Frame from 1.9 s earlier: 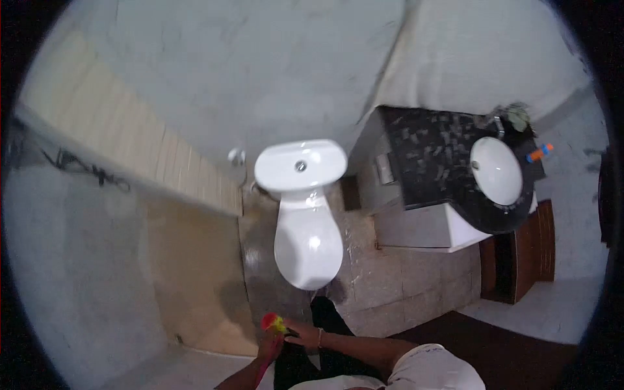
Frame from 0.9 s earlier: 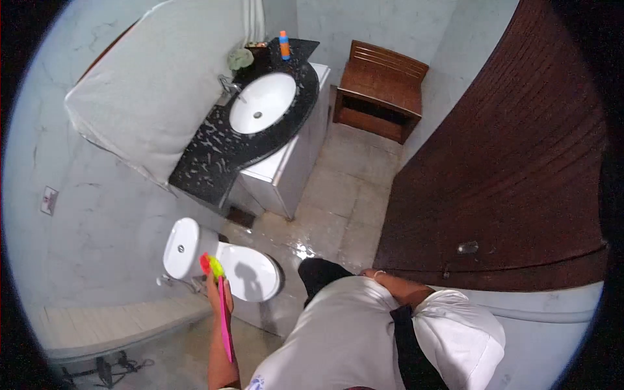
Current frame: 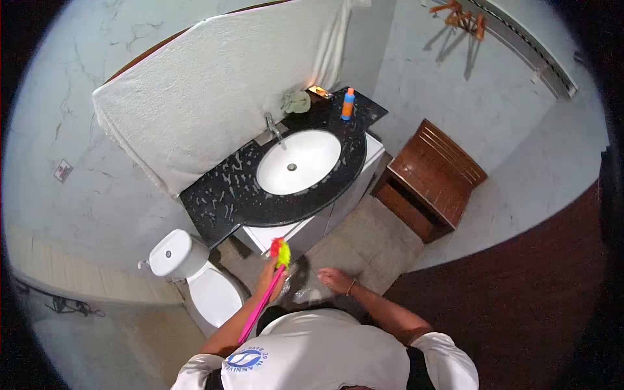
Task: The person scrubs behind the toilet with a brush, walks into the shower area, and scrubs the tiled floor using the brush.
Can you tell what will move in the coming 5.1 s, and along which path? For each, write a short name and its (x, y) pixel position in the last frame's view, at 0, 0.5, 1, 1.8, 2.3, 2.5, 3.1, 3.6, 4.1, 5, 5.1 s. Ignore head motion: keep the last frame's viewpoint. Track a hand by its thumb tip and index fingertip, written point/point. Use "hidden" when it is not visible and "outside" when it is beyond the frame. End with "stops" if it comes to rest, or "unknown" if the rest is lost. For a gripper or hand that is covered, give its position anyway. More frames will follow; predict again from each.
pink-handled scrub brush with red and yellow bristles: (282, 267) (271, 247) (250, 225) (287, 202) (273, 250) (280, 295) (300, 368) (300, 374) outside outside outside
left hand: (285, 273)/(277, 257) (271, 252)/(266, 238) (252, 230)/(247, 219) (292, 204)/(283, 198) (278, 249)/(265, 251) (280, 289)/(271, 295) (298, 362)/(295, 366) (294, 370)/(296, 372) outside outside outside
right hand: (320, 280)/(319, 274) (323, 269)/(326, 266) (349, 254)/(353, 258) (374, 223)/(376, 225) (345, 211)/(346, 214) (327, 216)/(328, 220) (276, 280)/(277, 277) (262, 289)/(262, 285) (192, 321)/(194, 317) (172, 361)/(174, 357) (171, 364)/(173, 360)

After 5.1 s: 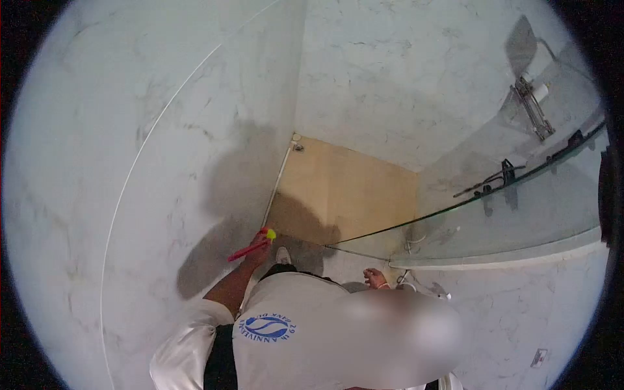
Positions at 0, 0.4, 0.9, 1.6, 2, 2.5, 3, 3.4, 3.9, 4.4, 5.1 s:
pink-handled scrub brush with red and yellow bristles: (265, 242) (286, 196) (289, 184) (339, 155) (344, 149) (333, 114) (339, 113) (341, 118) (319, 171) (309, 201) (318, 195)
left hand: (269, 241)/(268, 231) (291, 199)/(289, 196) (292, 181)/(291, 182) (345, 156)/(344, 154) (348, 150)/(348, 148) (337, 114)/(339, 115) (341, 116)/(342, 110) (346, 118)/(344, 116) (324, 167)/(319, 169) (314, 193)/(306, 196) (321, 187)/(316, 193)
right hand: (363, 271)/(363, 270) (343, 267)/(342, 268) (341, 256)/(341, 259) (351, 254)/(350, 258) (359, 243)/(355, 250) (379, 187)/(374, 194) (397, 162)/(390, 168) (420, 150)/(417, 157) (396, 136)/(396, 140) (385, 74)/(388, 85) (399, 24)/(400, 47)

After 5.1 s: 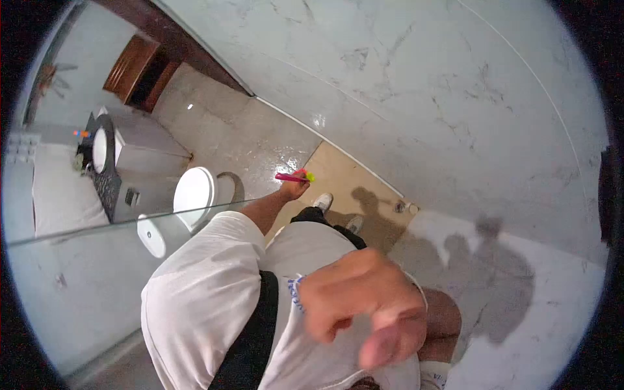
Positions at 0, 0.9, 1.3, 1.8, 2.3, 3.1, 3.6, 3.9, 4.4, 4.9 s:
pink-handled scrub brush with red and yellow bristles: (302, 178) (290, 236) (302, 235) (291, 244) (297, 231) (275, 235) (292, 210) (326, 206) (329, 210) (328, 233)
left hand: (310, 184)/(308, 178) (300, 237)/(295, 233) (309, 238)/(304, 233) (300, 246)/(296, 243) (303, 232)/(299, 224) (280, 237)/(279, 231) (295, 212)/(293, 202) (328, 204)/(324, 197) (328, 210)/(325, 202) (320, 240)/(330, 225)
right hand: (399, 373)/(350, 333) (410, 254)/(410, 255) (420, 227)/(419, 229) (408, 251)/(408, 253) (403, 250)/(402, 252) (346, 254)/(347, 254) (376, 251)/(377, 254) (361, 212)/(360, 215) (334, 218)/(333, 220) (333, 245)/(330, 243)

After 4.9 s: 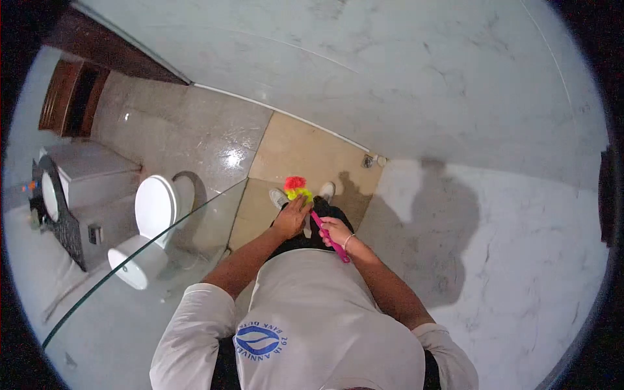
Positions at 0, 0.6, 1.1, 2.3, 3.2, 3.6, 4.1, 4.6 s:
pink-handled scrub brush with red and yellow bristles: (311, 211) (325, 242) (321, 263) (287, 195) (287, 173) (291, 141) (282, 156) (278, 145)
left hand: (303, 221)/(310, 202) (315, 251)/(323, 237) (311, 271)/(321, 259) (293, 194)/(287, 183) (289, 173)/(288, 165) (292, 142)/(292, 133) (284, 157)/(283, 147) (281, 145)/(281, 135)
right hand: (320, 224)/(316, 222) (332, 258)/(329, 251) (325, 280)/(326, 268) (289, 203)/(289, 196) (285, 174)/(288, 164) (285, 141)/(290, 132) (276, 159)/(280, 145) (272, 145)/(278, 134)

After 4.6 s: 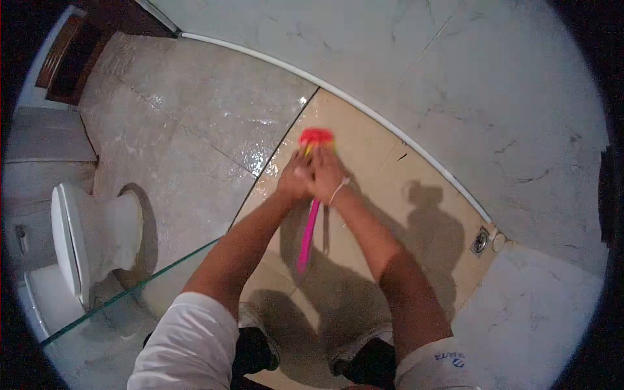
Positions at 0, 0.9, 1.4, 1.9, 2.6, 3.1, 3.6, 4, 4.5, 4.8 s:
pink-handled scrub brush with red and yellow bristles: (316, 173) (267, 234) (275, 211) (265, 240) (290, 272) (292, 285) (345, 212) (371, 192) (390, 175) (378, 229)
left hand: (323, 176)/(326, 150) (274, 236)/(274, 210) (278, 220)/(277, 196) (275, 246)/(268, 222) (300, 275)/(292, 250) (294, 289)/(298, 265) (347, 223)/(356, 195) (375, 201)/(385, 179) (392, 183)/(399, 163) (377, 233)/(389, 211)
right hand: (299, 170)/(319, 144) (252, 236)/(269, 204) (255, 218)/(272, 186) (251, 239)/(255, 211) (269, 275)/(282, 246) (278, 282)/(298, 259) (330, 208)/(354, 184) (357, 184)/(382, 165) (376, 167)/(395, 150) (366, 221)/(392, 202)

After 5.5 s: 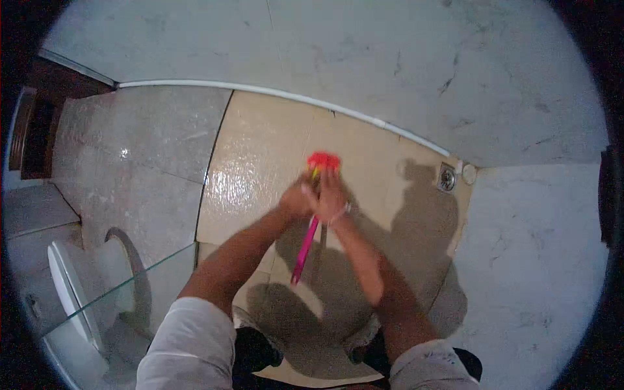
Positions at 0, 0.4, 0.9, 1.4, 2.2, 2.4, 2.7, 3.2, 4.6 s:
pink-handled scrub brush with red and yellow bristles: (320, 194) (324, 174) (337, 223) (352, 189) (361, 214) (366, 212) (386, 162) (375, 185) (367, 240)
left hand: (324, 200)/(328, 175) (330, 174)/(330, 158) (340, 227)/(345, 204) (357, 197)/(359, 176) (361, 217)/(367, 196) (367, 217)/(373, 195) (387, 168)/(388, 155) (377, 191)/(382, 171) (368, 245)/(372, 225)
right hand: (303, 188)/(326, 167) (309, 169)/(331, 149) (327, 220)/(345, 198) (343, 182)/(360, 166) (357, 206)/(372, 187) (359, 207)/(374, 187) (379, 152)/(388, 145) (366, 178)/(380, 162) (356, 240)/(373, 215)

